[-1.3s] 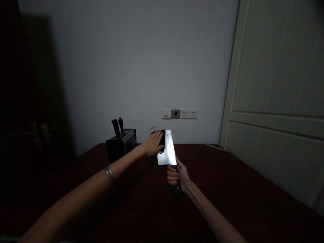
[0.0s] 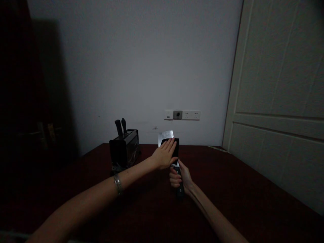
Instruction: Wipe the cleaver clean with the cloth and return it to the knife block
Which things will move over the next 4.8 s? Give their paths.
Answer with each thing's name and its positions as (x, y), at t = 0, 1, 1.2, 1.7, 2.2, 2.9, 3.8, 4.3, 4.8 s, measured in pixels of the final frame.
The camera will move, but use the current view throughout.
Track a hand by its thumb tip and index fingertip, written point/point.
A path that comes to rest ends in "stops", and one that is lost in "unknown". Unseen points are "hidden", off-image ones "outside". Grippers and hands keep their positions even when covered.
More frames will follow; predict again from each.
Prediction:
black cleaning cloth: (172, 148) (171, 148) (169, 145) (172, 149) (167, 145) (165, 138) (169, 152) (167, 154) (165, 156)
left hand: (176, 157)/(175, 142) (176, 157)/(174, 142) (175, 154)/(173, 140) (179, 157)/(177, 142) (174, 153)/(171, 139) (169, 142)/(170, 133) (170, 159)/(173, 148) (171, 162)/(173, 161) (175, 161)/(171, 146)

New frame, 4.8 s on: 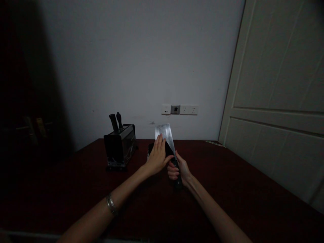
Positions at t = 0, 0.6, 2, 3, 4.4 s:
black cleaning cloth: (162, 151) (162, 151) (161, 151) (162, 151) (149, 135)
left hand: (172, 155)/(168, 141) (171, 160)/(171, 142) (169, 160)/(173, 140) (172, 161)/(173, 139) (151, 136)/(150, 128)

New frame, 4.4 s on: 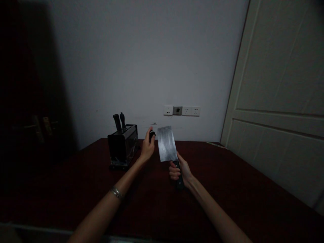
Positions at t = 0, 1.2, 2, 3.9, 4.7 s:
black cleaning cloth: (152, 135) (158, 167) (150, 167) stops
left hand: (154, 136)/(152, 128) (160, 161)/(156, 157) (166, 157)/(168, 170) unknown
right hand: (176, 153)/(176, 167) (171, 153)/(171, 165) (174, 151)/(173, 162) (167, 155)/(163, 165) (176, 154)/(166, 163)

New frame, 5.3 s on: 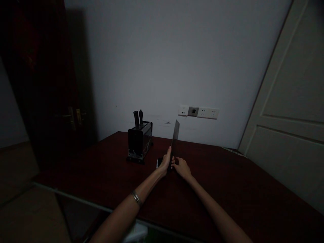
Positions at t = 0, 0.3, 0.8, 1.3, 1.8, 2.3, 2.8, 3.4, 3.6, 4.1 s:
black cleaning cloth: (161, 163) (172, 161) (190, 158) (195, 157) (199, 130) (183, 136) (179, 135) (178, 137) (181, 130) (179, 134)

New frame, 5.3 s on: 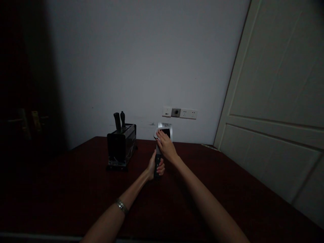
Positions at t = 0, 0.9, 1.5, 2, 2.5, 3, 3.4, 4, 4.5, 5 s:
black cleaning cloth: (164, 136) (170, 133) (170, 128) (162, 133) (163, 135) (166, 141) (170, 133) (168, 144) (169, 132) (168, 127)
right hand: (157, 140)/(155, 132) (164, 136)/(164, 129) (161, 132)/(166, 122) (155, 140)/(153, 131) (158, 141)/(156, 132) (161, 146)/(160, 136) (165, 136)/(163, 127) (167, 153)/(161, 145) (166, 139)/(160, 132) (166, 133)/(160, 127)

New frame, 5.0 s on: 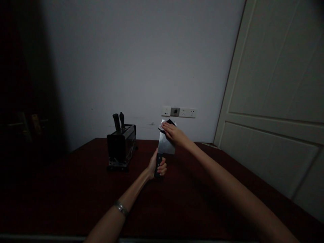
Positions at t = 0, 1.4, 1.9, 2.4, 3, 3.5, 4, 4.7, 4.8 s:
black cleaning cloth: (168, 127) (164, 136) (165, 138) (167, 138) (163, 143) (163, 135) (165, 139) stops
right hand: (165, 133)/(160, 127) (163, 144)/(156, 138) (161, 149)/(156, 140) (164, 147)/(158, 141) (163, 152)/(155, 146) (162, 140)/(156, 135) (160, 147)/(157, 139) (162, 141)/(159, 135) (162, 143)/(158, 137)

